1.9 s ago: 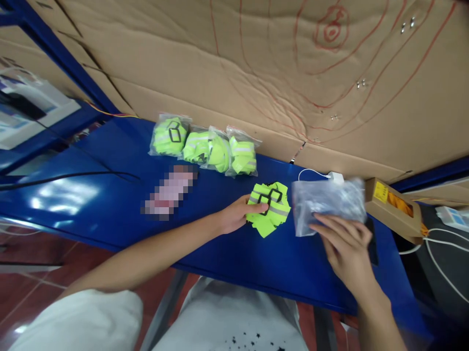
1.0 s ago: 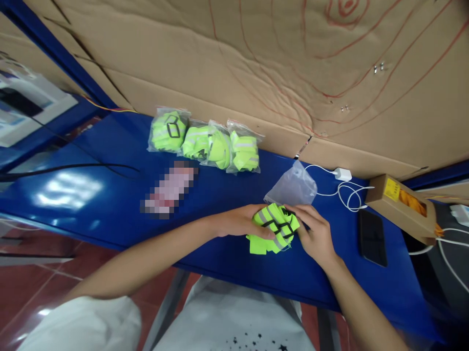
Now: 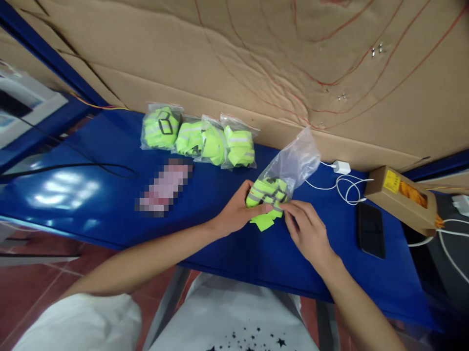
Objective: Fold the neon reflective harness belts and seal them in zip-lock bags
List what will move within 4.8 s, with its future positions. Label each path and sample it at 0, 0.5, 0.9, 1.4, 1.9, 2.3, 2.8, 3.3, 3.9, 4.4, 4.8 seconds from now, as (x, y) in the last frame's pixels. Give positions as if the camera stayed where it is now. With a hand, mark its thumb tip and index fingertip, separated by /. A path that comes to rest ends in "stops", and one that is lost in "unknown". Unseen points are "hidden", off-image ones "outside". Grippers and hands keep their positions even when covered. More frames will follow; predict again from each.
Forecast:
neon yellow reflective harness belt: (266, 201) (275, 199) (271, 208) (273, 202) (270, 220) (274, 221) (285, 209) (292, 208) (316, 194) (329, 196) (327, 200)
clear zip-lock bag: (291, 168) (285, 163) (242, 173) (264, 153) (270, 165) (267, 159) (274, 163) (270, 162) (274, 173) (284, 214) (279, 206)
left hand: (275, 206)/(260, 196) (278, 212)/(265, 194) (277, 215)/(270, 186) (282, 197)/(281, 187) (276, 202)/(284, 199) (274, 195)/(285, 193) (274, 192)/(278, 188) (267, 188)/(273, 190) (259, 204)/(284, 187) (288, 235)/(311, 197) (292, 237)/(308, 192)
right hand: (288, 216)/(277, 206) (282, 209)/(280, 195) (279, 215)/(279, 199) (281, 205)/(280, 193) (277, 214)/(268, 200) (284, 211)/(278, 189) (297, 199)/(295, 184) (302, 196)/(299, 182) (324, 189)/(319, 180) (342, 189)/(335, 180) (344, 189)/(323, 187)

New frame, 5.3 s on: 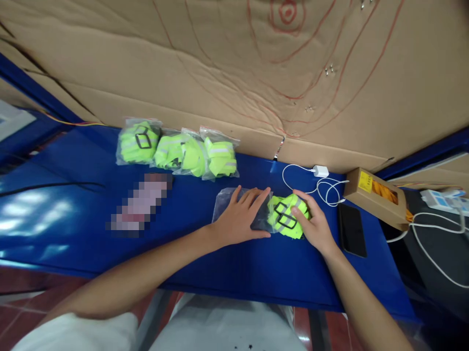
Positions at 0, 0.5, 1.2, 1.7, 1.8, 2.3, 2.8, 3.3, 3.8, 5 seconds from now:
neon yellow reflective harness belt: (287, 215) (282, 222) (275, 227) (273, 238) (272, 238) (274, 239) (267, 251) (273, 237) (251, 237) (227, 259)
clear zip-lock bag: (242, 209) (238, 211) (237, 217) (240, 222) (240, 223) (245, 230) (245, 245) (243, 248) (229, 252) (227, 255)
left hand: (270, 237)/(271, 190) (273, 245)/(273, 205) (272, 251)/(274, 206) (274, 260)/(271, 219) (272, 263)/(274, 217) (275, 258)/(266, 228) (277, 259)/(258, 237) (283, 246)/(273, 227) (262, 218)/(263, 219) (262, 223)/(263, 223)
right hand: (292, 208)/(293, 193) (284, 215)/(285, 198) (279, 215)/(279, 208) (272, 228)/(268, 224) (273, 231)/(271, 221) (275, 235)/(269, 230) (274, 236)/(270, 239) (279, 228)/(284, 212) (267, 238)/(263, 209) (251, 259)/(247, 250)

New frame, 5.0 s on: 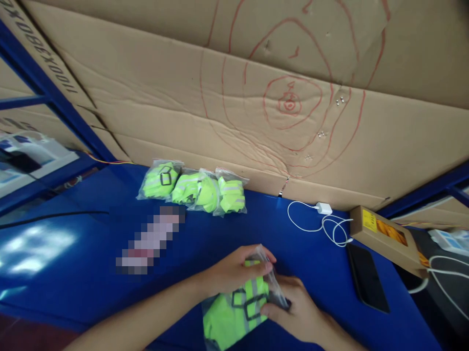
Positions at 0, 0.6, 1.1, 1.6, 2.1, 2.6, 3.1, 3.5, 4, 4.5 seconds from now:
neon yellow reflective harness belt: (239, 308) (234, 311) (242, 296) (257, 284) (254, 290) (255, 289) (255, 288) (257, 290) (260, 299) (261, 315)
clear zip-lock bag: (239, 303) (236, 305) (243, 290) (256, 278) (253, 283) (254, 283) (255, 281) (257, 283) (259, 290) (260, 306)
left hand: (275, 265)/(275, 264) (277, 272)/(278, 261) (271, 259)/(270, 266) (266, 241)/(273, 250) (269, 255)/(267, 256) (268, 251)/(267, 253) (267, 248)/(268, 251) (266, 248)/(269, 251) (275, 279)/(277, 255) (277, 296)/(281, 256)
right hand: (264, 309)/(259, 298) (263, 315)/(256, 315) (280, 281)/(275, 281) (285, 260)/(293, 273) (284, 262)/(285, 266) (284, 261)/(285, 265) (285, 260)/(287, 265) (286, 260)/(291, 267) (284, 265)/(289, 271) (280, 277)/(286, 282)

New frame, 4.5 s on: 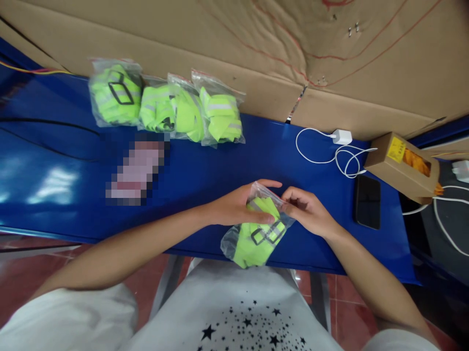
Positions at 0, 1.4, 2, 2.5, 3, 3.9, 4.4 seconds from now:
neon yellow reflective harness belt: (259, 235) (256, 257) (255, 256) (256, 258) (256, 247) (261, 248) (281, 181)
clear zip-lock bag: (258, 228) (256, 252) (256, 251) (257, 253) (257, 243) (261, 244) (283, 180)
left hand: (276, 223)/(282, 187) (280, 245)/(286, 192) (282, 242)/(293, 203) (282, 243)/(292, 206) (275, 202)/(272, 202) (273, 199)/(274, 200) (267, 185)/(263, 168)
right hand: (279, 206)/(285, 209) (269, 214)/(267, 213) (273, 215)/(275, 216) (272, 214)/(274, 216) (276, 208)/(275, 210) (280, 205)/(280, 206) (326, 173)/(331, 153)

